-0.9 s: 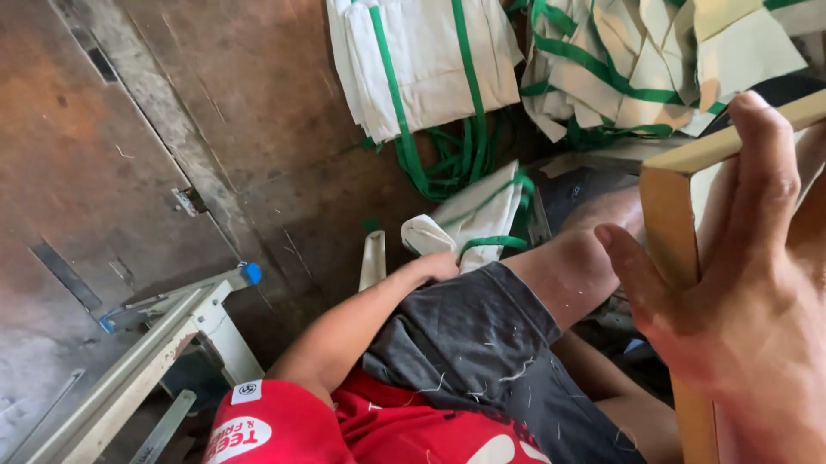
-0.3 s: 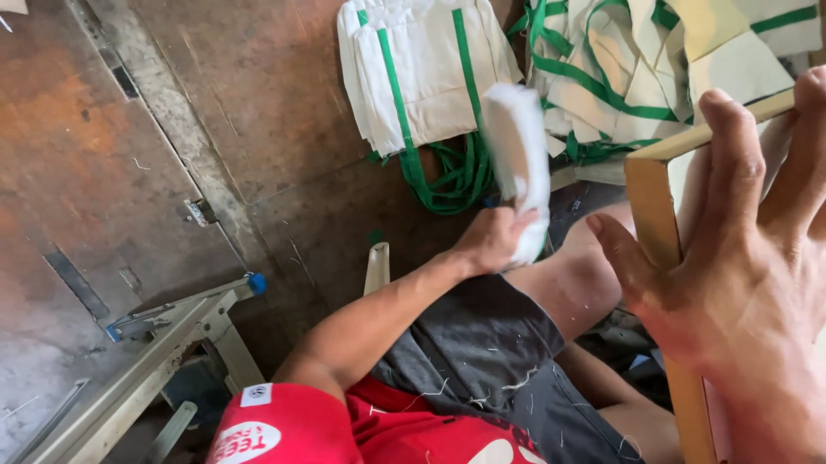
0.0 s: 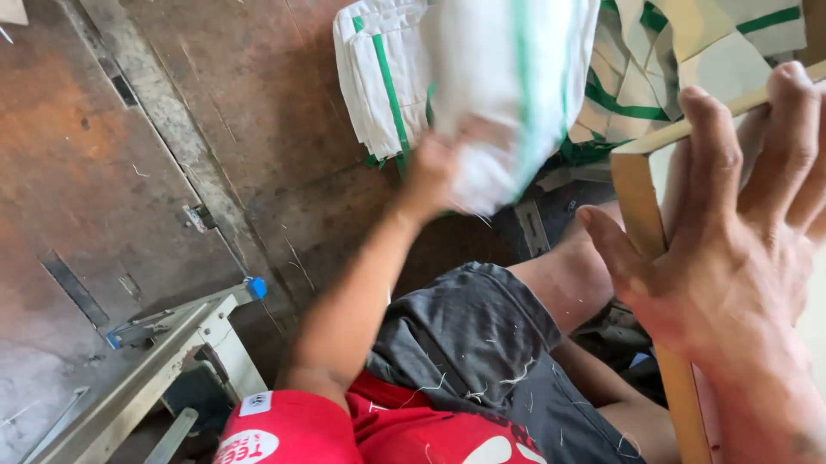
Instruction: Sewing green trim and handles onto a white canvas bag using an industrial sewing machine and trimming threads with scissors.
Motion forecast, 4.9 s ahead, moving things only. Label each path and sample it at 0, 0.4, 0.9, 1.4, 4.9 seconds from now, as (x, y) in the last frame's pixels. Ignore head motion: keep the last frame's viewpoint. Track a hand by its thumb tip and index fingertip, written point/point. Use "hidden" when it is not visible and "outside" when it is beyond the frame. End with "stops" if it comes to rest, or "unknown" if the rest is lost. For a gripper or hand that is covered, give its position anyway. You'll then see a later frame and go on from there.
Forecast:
white canvas bag with green handles: (510, 90) (421, 91) stops
left hand: (471, 141)/(478, 126) (349, 240)/(343, 244) (383, 233)/(383, 242) (406, 269)/(406, 277) (401, 287)/(399, 288)
right hand: (585, 213)/(694, 99) (587, 220)/(694, 106) (583, 218)/(684, 94) (595, 222)/(699, 138) (774, 151)/outside

